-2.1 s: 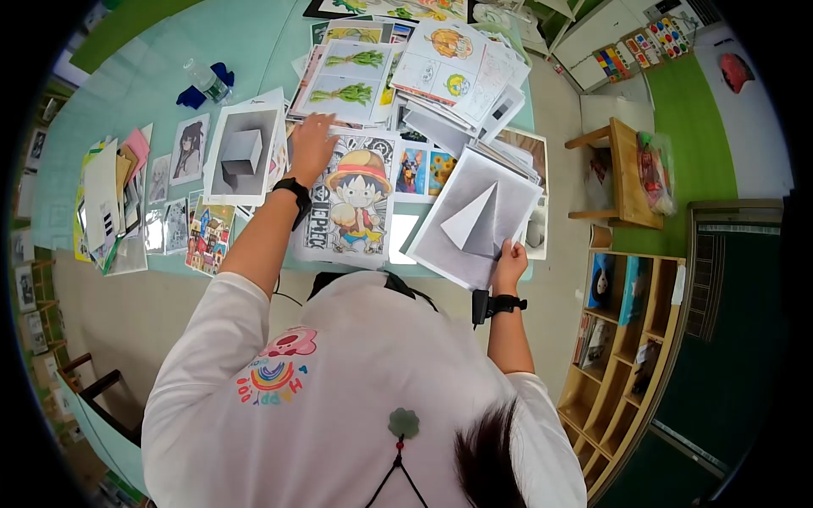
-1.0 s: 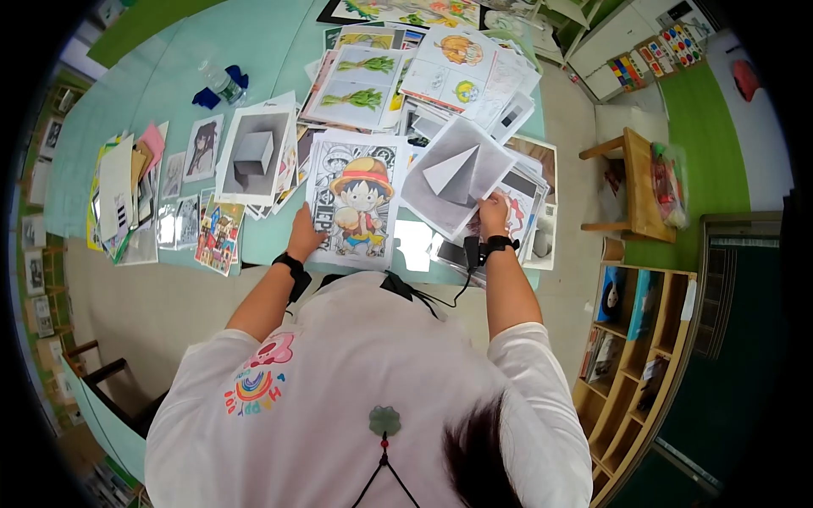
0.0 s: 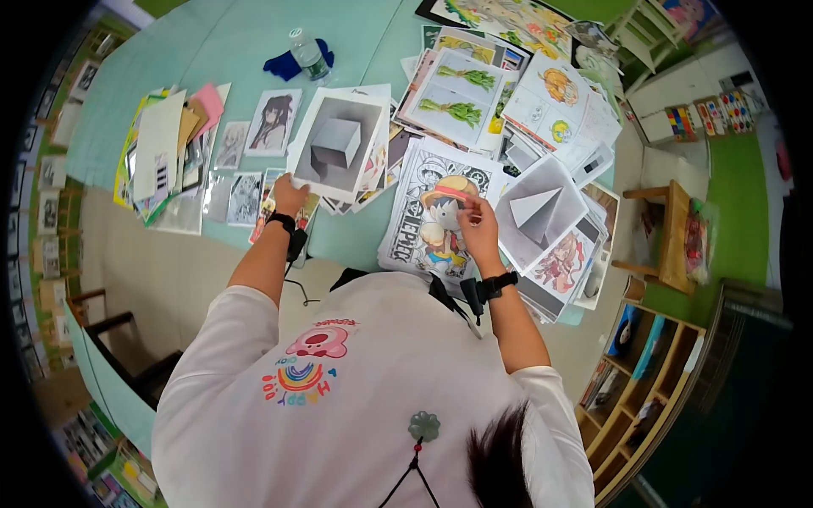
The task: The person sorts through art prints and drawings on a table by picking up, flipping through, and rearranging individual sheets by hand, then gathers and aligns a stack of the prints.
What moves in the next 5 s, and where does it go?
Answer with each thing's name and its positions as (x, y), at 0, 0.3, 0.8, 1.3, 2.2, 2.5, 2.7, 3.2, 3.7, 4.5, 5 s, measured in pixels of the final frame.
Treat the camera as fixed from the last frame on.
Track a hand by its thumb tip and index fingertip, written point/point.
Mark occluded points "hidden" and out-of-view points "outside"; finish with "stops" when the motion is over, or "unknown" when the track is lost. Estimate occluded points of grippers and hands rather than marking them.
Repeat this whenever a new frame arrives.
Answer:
gray cube drawing: (335, 144) (343, 143) (342, 134) (404, 147) (589, 214) (605, 220) (600, 198) (513, 164) (468, 171) (448, 171) (404, 247)
flower bouquet print: hidden hidden hidden hidden (426, 159) (425, 168) (432, 168) (439, 196) hidden hidden (433, 165)
print with two landscapes: hidden hidden hidden hidden (520, 191) (535, 207) (530, 207) hidden hidden (537, 224) (502, 219)
left hand: (308, 187)/(290, 173) (297, 178)/(288, 172) (283, 178)/(284, 176) (331, 192)/(331, 188) (366, 202)/(365, 198) (365, 210)/(364, 206) (376, 212)/(375, 203) (423, 240)/(431, 229) (421, 203)/(437, 215) (413, 216)/(423, 223) (410, 227)/(401, 217)
right hand: (461, 213)/(467, 201) (463, 229)/(471, 219) (411, 211)/(419, 199) (434, 198)/(430, 208) (581, 263)/(579, 263) (577, 261)/(577, 260) (580, 247)/(579, 249) (527, 224)/(525, 222) (494, 227)/(493, 227) (499, 233)/(498, 230) (485, 250)/(482, 244)

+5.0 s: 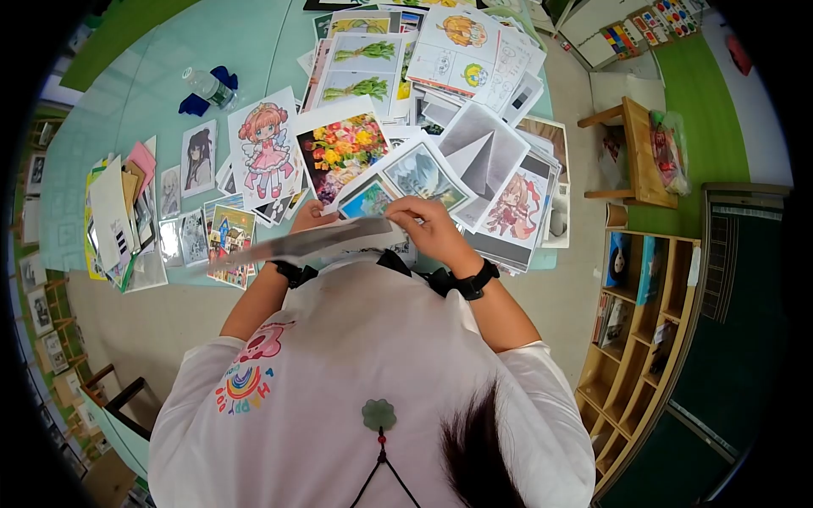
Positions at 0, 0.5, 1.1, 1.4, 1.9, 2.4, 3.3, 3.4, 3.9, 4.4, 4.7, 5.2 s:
gray cube drawing: (311, 241) (515, 173) (478, 157) stops
flower bouquet print: (340, 150) (333, 147) (316, 148) (314, 154) (300, 173) (279, 174) (260, 189) (265, 182) (347, 104) (350, 57) stops
print with two landscapes: (406, 182) (388, 194) (380, 189) (371, 191) (375, 168) (382, 107) (283, 68) stops
pink fairy girl print: (264, 147) (264, 147) (264, 147) (264, 147) (264, 147) (264, 147) (264, 147) (264, 147) (264, 147) (267, 148) (268, 149) (279, 155)
left hand: (336, 217)/(324, 210) (323, 213)/(322, 207) (310, 215)/(309, 210) (304, 222)/(306, 219) (268, 233)/(256, 212) (246, 236)/(235, 217) (237, 259)/(224, 244) (241, 254)/(230, 240) (253, 227)/(246, 216) (251, 201)/(233, 198) (253, 202)/(232, 193) (250, 205)/(238, 197)
right hand: (394, 220)/(390, 214) (507, 210)/(506, 214) (444, 198)/(445, 209) (389, 215)/(395, 214) (393, 204)/(404, 194) (397, 143)/(401, 139) (357, 135)/(368, 125) (316, 183)/(322, 181) (379, 143)/(384, 140) (354, 153)/(360, 145) (351, 176)/(353, 169) (344, 193)/(344, 184)

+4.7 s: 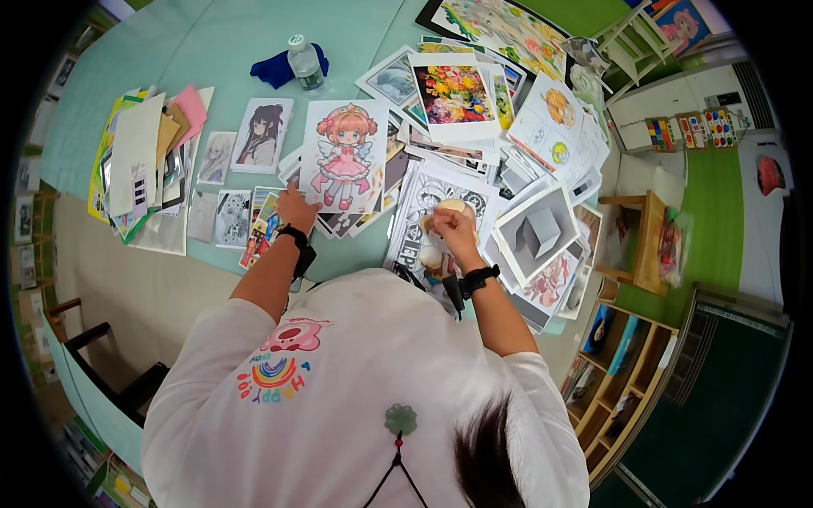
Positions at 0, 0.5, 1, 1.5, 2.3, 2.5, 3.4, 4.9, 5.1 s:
pink fairy girl print: (344, 155) (354, 168) (354, 168) (351, 175) (411, 232) (465, 244) (453, 223) stops
sunset lake print: hidden hidden hidden hidden (363, 203) (390, 219) (377, 168) (427, 81) (427, 81)
gray print of a tan scroll painting: hidden hidden hidden hidden (342, 164) (342, 164) (342, 164) (358, 167) (364, 174)
stack of assorted art prints: (340, 222) (340, 222) (340, 222) (340, 222) (340, 222) (340, 222) (340, 222) (356, 179) (362, 184)
left hand: (318, 206)/(297, 189) (311, 206)/(299, 193) (319, 192)/(302, 184) (304, 174)/(298, 163) (349, 238)/(345, 233) (350, 237)/(349, 234) (334, 203)/(333, 200) (327, 164)/(313, 144) (334, 172)/(323, 156)
right hand: (436, 220)/(437, 212) (429, 236)/(429, 226) (439, 256)/(440, 247) (445, 240)/(439, 238) (435, 263)/(442, 258) (484, 267)/(489, 264) (415, 249)/(419, 240) (410, 216)/(408, 210) (416, 220)/(413, 215)

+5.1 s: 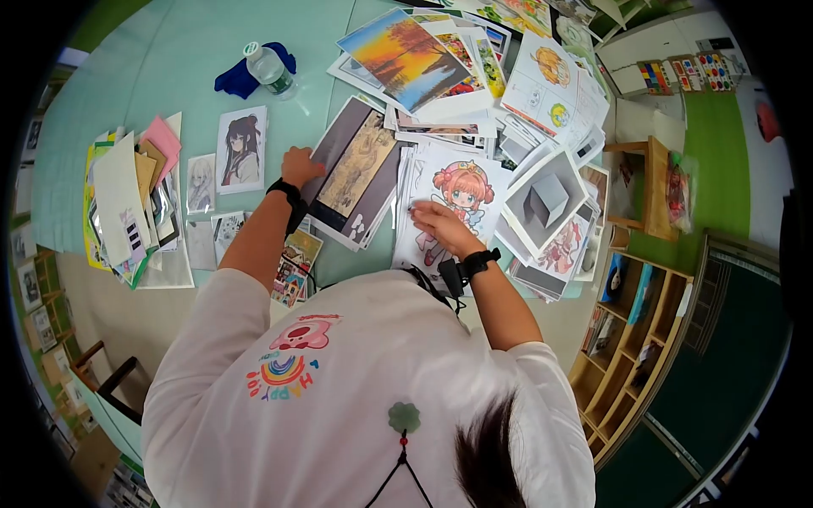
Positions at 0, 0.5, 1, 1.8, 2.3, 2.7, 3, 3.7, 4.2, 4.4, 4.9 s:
gray print of a tan scroll painting: (356, 169) (361, 181) (359, 178) (363, 189) (444, 218) (448, 219) (447, 216) (453, 224) (434, 221) (439, 218) (441, 237)
stack of colorful house picture cards: (295, 265) (295, 265) (295, 265) (295, 265) (295, 265) (298, 294) (291, 274) (284, 261) (295, 296) stops
stack of assorted art prints: (356, 177) (366, 204) (370, 217) (421, 371) (512, 348) (474, 278) (459, 267) (453, 270) (449, 297) (458, 295) (448, 308)
left hand: (324, 173)/(309, 159) (339, 181)/(316, 165) (337, 173)/(337, 163) (330, 205)/(326, 189) (393, 233)/(396, 219) (335, 271)/(322, 247) (311, 276)/(280, 256) (283, 278)/(286, 272) (348, 260)/(345, 233) (381, 274)/(400, 244) (384, 260)/(378, 246)
right hand: (418, 214)/(414, 206) (418, 224)/(414, 217) (427, 235)/(425, 226) (444, 231)/(437, 210) (495, 263)/(495, 238) (493, 250)/(495, 228) (494, 248)/(497, 226) (506, 265)/(504, 242) (511, 260)/(504, 233) (513, 252)/(505, 226) (504, 252)/(494, 230)

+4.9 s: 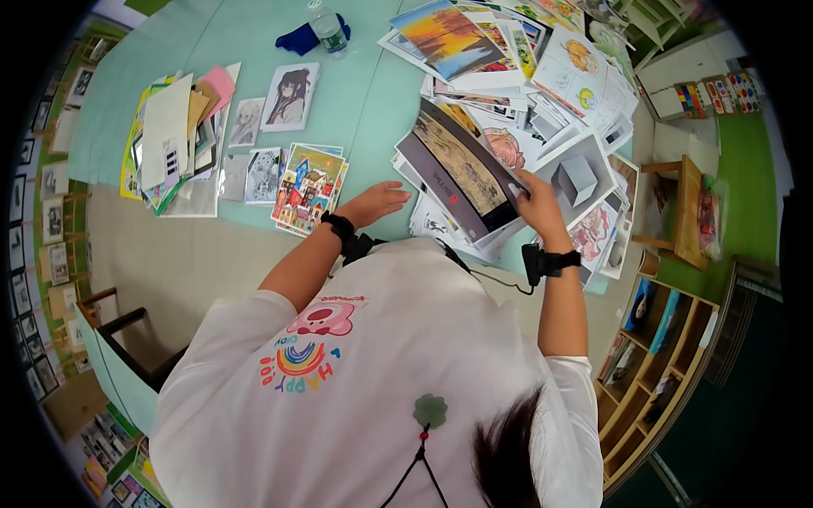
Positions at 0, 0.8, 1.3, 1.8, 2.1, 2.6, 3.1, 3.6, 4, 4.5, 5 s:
gray print of a tan scroll painting: (462, 170) (414, 165) (470, 163) (510, 168) (514, 164) (483, 181) (504, 155) stops
yellow and blue cartoon print: hidden hidden (411, 191) (386, 163) (383, 154) (355, 139) (396, 146) (419, 163) (456, 169) (429, 171) (517, 175)
stack of assorted art prints: (455, 179) (421, 177) (385, 164) (383, 166) (381, 158) (358, 144) (397, 151) (410, 171) (390, 168) (386, 152) (409, 165)
left hand: (405, 193)/(402, 188) (396, 194)/(402, 187) (385, 196)/(383, 194) (359, 191)/(359, 187) (353, 183)/(351, 184) (333, 173)/(334, 170) (360, 172)/(360, 169) (386, 179)/(385, 173) (388, 183)/(389, 176) (399, 178)/(402, 171) (389, 168)/(386, 159)
right hand: (525, 195)/(516, 171) (484, 187)/(484, 168) (534, 178)/(539, 178) (559, 215)/(560, 214) (524, 228)/(526, 230) (496, 244)/(500, 247) (495, 176)/(500, 173) (481, 184)/(486, 182) (519, 203)/(521, 203) (488, 213)/(491, 214) (581, 214)/(581, 210)

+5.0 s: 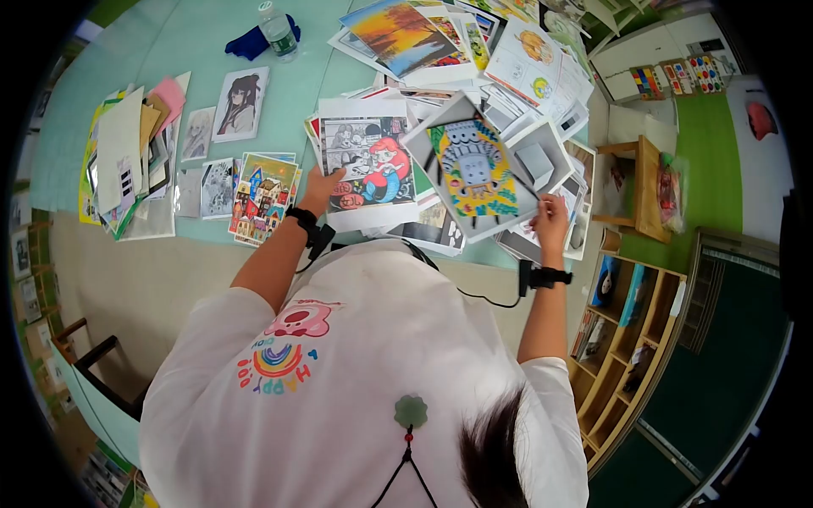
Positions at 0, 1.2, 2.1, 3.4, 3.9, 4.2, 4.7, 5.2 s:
yellow and blue cartoon print: (473, 168) (435, 165) (435, 165) hidden hidden hidden hidden hidden
red-haired mermaid print: (367, 164) (288, 168) (319, 156) (427, 175) (427, 175) (427, 175) (427, 175) hidden
green butterfly print: hidden (345, 160) hidden (309, 171) (310, 175) (312, 175) (310, 171) (438, 178)
stack of assorted art prints: (363, 166) (318, 172) (265, 182) (307, 176) (277, 170) (271, 170) (274, 169) (306, 170)
left hand: (344, 171)/(340, 161) (264, 184)/(253, 178) (264, 191)/(258, 188) (277, 195)/(272, 186) (281, 203)/(276, 191) (279, 203)/(275, 190) (281, 197)/(280, 191) (277, 198)/(273, 186)
right hand: (540, 202)/(540, 198) (389, 169)/(390, 154) (364, 183)/(368, 181) (420, 191)/(426, 181) (342, 197)/(351, 188) (346, 198)/(356, 190) (337, 191)/(344, 192) (472, 199)/(475, 204)

